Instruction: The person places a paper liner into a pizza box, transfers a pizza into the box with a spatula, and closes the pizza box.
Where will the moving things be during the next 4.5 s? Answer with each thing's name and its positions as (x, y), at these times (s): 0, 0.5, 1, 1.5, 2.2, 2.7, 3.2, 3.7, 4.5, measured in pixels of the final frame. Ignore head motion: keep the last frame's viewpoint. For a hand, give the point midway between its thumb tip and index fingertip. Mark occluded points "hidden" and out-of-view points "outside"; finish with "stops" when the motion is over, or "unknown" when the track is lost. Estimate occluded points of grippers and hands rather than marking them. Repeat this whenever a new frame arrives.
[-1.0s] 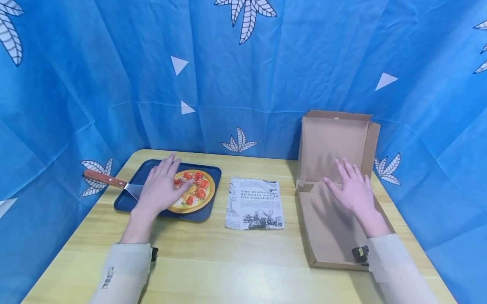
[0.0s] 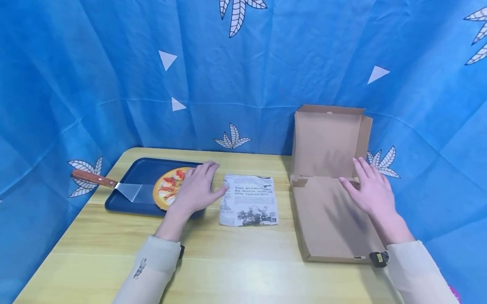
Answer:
left hand: (220, 176) (228, 183) (227, 185) (227, 188) (226, 200) (227, 199) (227, 199) stops
right hand: (346, 168) (360, 179) (366, 194) (370, 205) (371, 212) stops

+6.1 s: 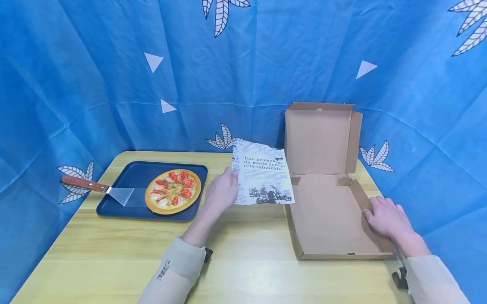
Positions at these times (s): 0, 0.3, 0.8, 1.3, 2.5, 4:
newspaper-print paper liner: (261, 173) (272, 171) (287, 174) (300, 178) (316, 196) (337, 220)
left hand: (234, 176) (242, 175) (258, 176) (271, 177) (294, 191) (315, 210)

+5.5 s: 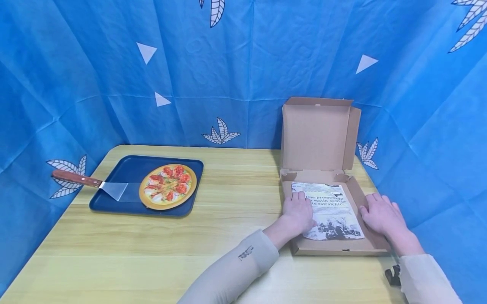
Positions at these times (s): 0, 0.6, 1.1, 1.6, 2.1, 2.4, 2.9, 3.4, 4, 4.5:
left hand: (310, 214) (309, 204) (300, 191) (285, 185) (265, 182) (252, 179) (233, 172) (211, 167) (186, 165) (170, 167)

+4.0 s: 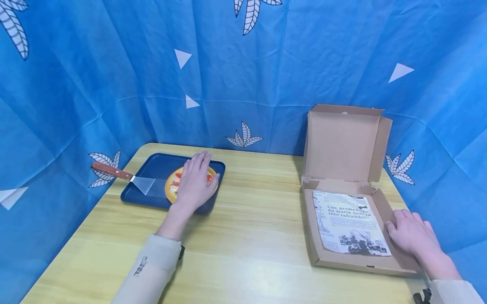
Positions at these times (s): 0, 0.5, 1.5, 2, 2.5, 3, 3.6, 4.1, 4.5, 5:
left hand: (210, 165) (196, 167) (159, 169) (152, 172) (146, 172) (144, 174) (139, 175) (133, 178) (128, 180) (128, 180)
right hand: (391, 220) (390, 219) (388, 208) (370, 188) (338, 174) (307, 167) (274, 165) (255, 169) (242, 174) (230, 180)

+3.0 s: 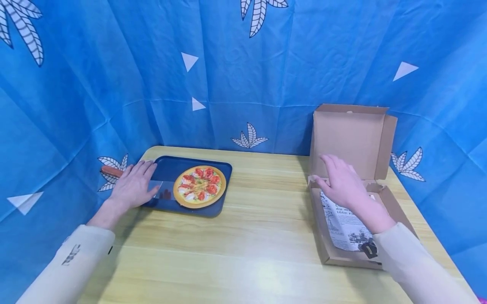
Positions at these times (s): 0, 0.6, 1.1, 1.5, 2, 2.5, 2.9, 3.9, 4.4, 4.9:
metal spatula with wooden handle: (117, 173) (117, 173) (117, 173) (117, 173) (117, 173) (142, 180) stops
left hand: (152, 176) (147, 178) (142, 181) (137, 183) (137, 183) (133, 181) stops
right hand: (315, 165) (282, 165) (263, 169) (250, 175) (238, 181) (227, 191) (223, 196) (221, 199) stops

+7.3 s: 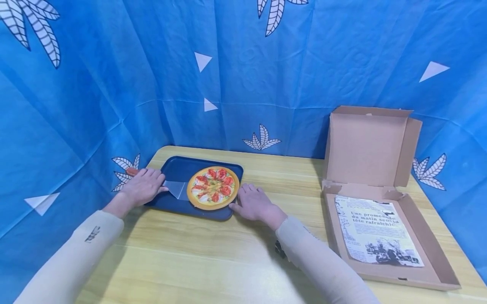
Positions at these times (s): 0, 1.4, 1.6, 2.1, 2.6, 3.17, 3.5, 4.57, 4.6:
metal spatula with wooden handle: (164, 183) (169, 184) (170, 184) (172, 184) (172, 185) (173, 186) (173, 185) (175, 182) (176, 182)
left hand: (159, 188) (165, 188) (166, 188) (168, 188) (168, 189) (168, 189) (168, 188) (169, 185) (169, 184)
right hand: (231, 200) (232, 204) (231, 204) (231, 202) (231, 204) (231, 202) (230, 200) (237, 208) (237, 208)

